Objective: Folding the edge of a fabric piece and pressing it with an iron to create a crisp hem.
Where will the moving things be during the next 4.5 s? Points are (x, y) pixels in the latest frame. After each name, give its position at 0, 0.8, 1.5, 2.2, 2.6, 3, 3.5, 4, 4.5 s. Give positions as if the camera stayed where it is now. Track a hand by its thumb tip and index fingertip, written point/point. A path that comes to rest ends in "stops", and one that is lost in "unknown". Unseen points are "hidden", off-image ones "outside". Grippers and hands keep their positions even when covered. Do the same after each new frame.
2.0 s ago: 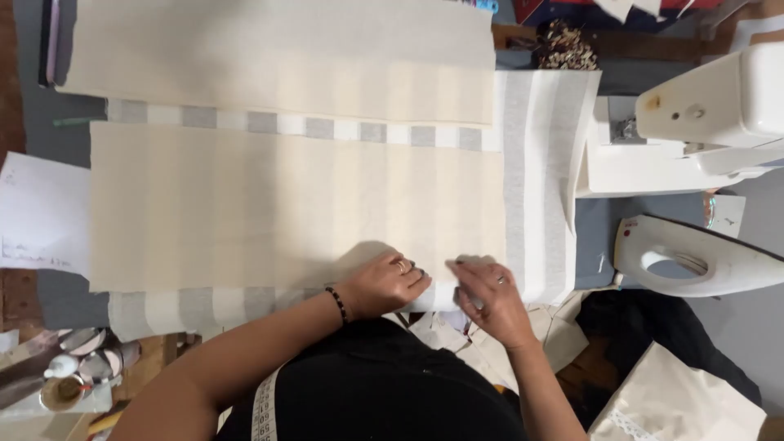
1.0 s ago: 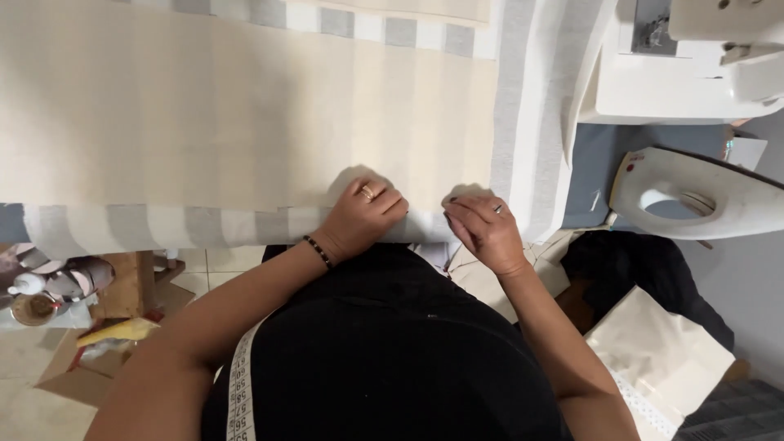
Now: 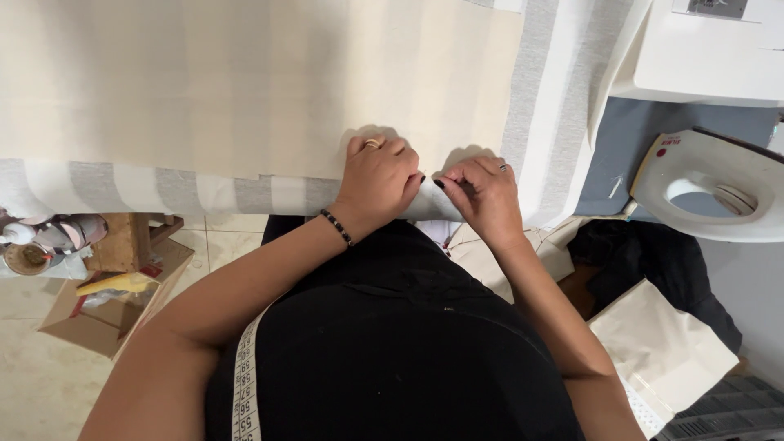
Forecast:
cream rectangular fabric piece: (245, 76) (258, 82) (266, 82) (274, 79) (247, 77) (251, 77) (261, 78) (254, 80) (256, 84)
left hand: (420, 173)/(404, 176) (433, 173)/(411, 171) (432, 193)/(442, 183) (446, 185)/(444, 186) stops
right hand: (437, 179)/(448, 181) (448, 179)/(461, 180) (466, 190)/(471, 181) (466, 184)/(480, 187) (462, 182)/(476, 182) (470, 183)/(483, 184) (478, 181)/(492, 185) (478, 179)/(494, 185) (466, 203)/(466, 197)

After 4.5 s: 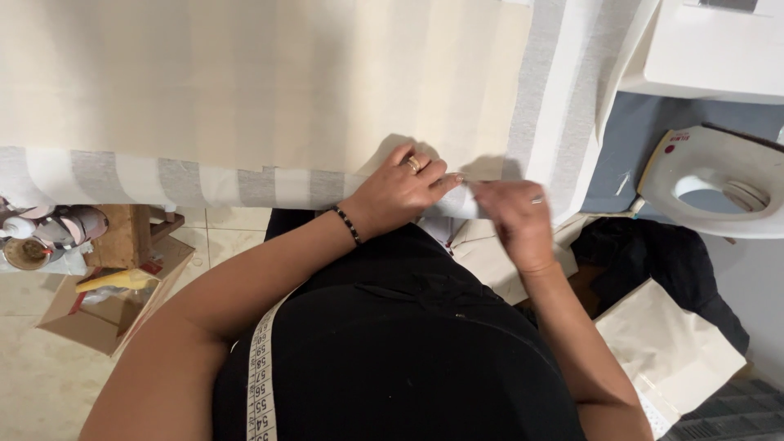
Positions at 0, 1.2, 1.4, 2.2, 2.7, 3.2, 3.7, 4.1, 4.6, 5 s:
cream rectangular fabric piece: (260, 74) (257, 82) (252, 73) (224, 77) (223, 82) (220, 87) (223, 86) (233, 83) (251, 81) (258, 75)
left hand: (448, 181)/(452, 177) (405, 203)/(417, 174) (403, 205)/(417, 174) (366, 229)/(374, 190) (369, 232)/(371, 194) (374, 212)/(365, 173) (369, 156)/(354, 163) (370, 160)/(357, 162) (371, 163)/(355, 166) (421, 172)/(400, 170)
right hand: (471, 198)/(471, 191) (440, 213)/(441, 184) (468, 216)/(472, 184) (408, 202)/(403, 182) (406, 203)/(406, 177) (406, 202)/(405, 175) (406, 202)/(406, 175) (405, 201)/(402, 175) (469, 183)/(475, 170) (468, 182)/(479, 179)

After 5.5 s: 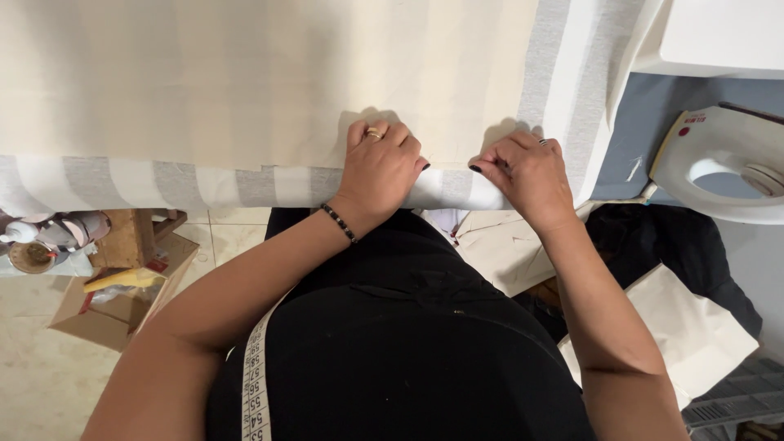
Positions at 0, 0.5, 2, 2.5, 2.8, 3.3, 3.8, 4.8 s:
left hand: (422, 160)/(407, 153) (423, 161)/(406, 158) (438, 166)/(427, 163) (446, 163)/(440, 173) (453, 165)/(446, 173) (450, 159)/(444, 168) (448, 159)/(432, 160) (441, 158)/(431, 154)
right hand: (475, 167)/(489, 165) (447, 169)/(464, 160) (494, 167)/(501, 157) (487, 175)/(477, 176) (464, 178)/(461, 173) (465, 170)/(468, 166) (491, 165)/(497, 162) (535, 171)/(545, 171)

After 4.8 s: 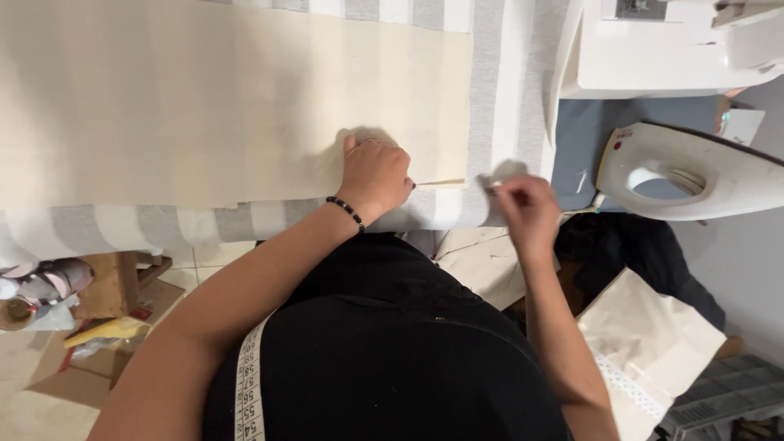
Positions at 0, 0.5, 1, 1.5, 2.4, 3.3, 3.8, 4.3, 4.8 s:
cream rectangular fabric piece: (227, 104) (224, 117) (233, 128) (238, 131) (248, 121) (263, 128) stops
white clothes iron: (686, 175) (683, 175) (512, 212) (499, 197) (600, 146) stops
left hand: (405, 182)/(396, 180) (389, 179)/(385, 189) (400, 178)/(395, 178) (403, 181)/(397, 179) (413, 180)/(395, 185) (427, 181)/(408, 187) (432, 184)/(415, 183) (432, 178)/(415, 184) (421, 177)/(416, 180)
right hand: (493, 189)/(500, 188) (667, 199)/(690, 192) (519, 217)/(523, 187) (502, 205)/(501, 173) (638, 205)/(652, 175) (449, 193)/(449, 189) (451, 188)/(451, 186) (452, 190)/(457, 186) (453, 185)/(463, 186)

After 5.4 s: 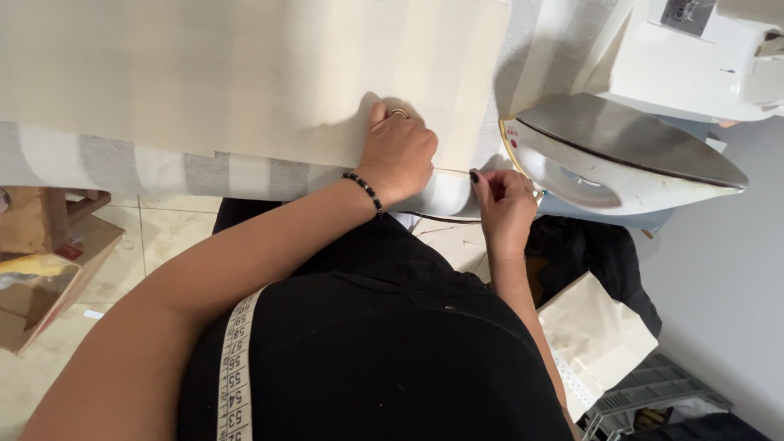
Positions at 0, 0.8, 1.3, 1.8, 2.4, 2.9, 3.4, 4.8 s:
cream rectangular fabric piece: (245, 69) (237, 78) (237, 77) (235, 76) (231, 76) (219, 73) (225, 76) (220, 80)
white clothes iron: (612, 159) (515, 204) (504, 198) (503, 195) (489, 189) (483, 187) (474, 184) (434, 178)
left hand: (424, 159)/(417, 160) (418, 160)/(412, 161) (428, 164)/(411, 153) (396, 156)/(381, 167) (384, 148)/(376, 158) (366, 150)/(359, 163) (363, 155)/(352, 157) (341, 155)/(329, 152)
right hand: (475, 174)/(487, 182) (509, 215)/(538, 189) (491, 213)/(521, 188) (489, 212)/(518, 185) (465, 208)/(494, 180) (459, 207)/(487, 179) (449, 207)/(476, 176) (409, 199)/(437, 167)

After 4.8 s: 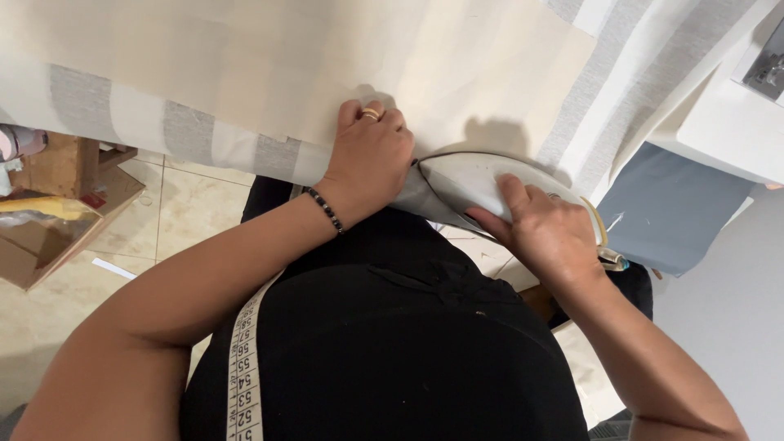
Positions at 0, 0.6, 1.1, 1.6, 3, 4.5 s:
cream rectangular fabric piece: (306, 64) (300, 65) (304, 64) (308, 63) (281, 22) (286, 24)
white clothes iron: (502, 196) (497, 198) (478, 188) (506, 194) (682, 226) (651, 207)
left hand: (406, 156)/(395, 151) (394, 150)/(383, 159) (387, 146)/(380, 147) (384, 147)/(374, 145) (375, 164)/(372, 147) (342, 133)/(346, 134)
right hand: (473, 213)/(507, 186) (475, 214)/(508, 184) (452, 210)/(486, 180) (468, 218)/(503, 185) (695, 286)/(716, 274) (399, 146)/(388, 143)

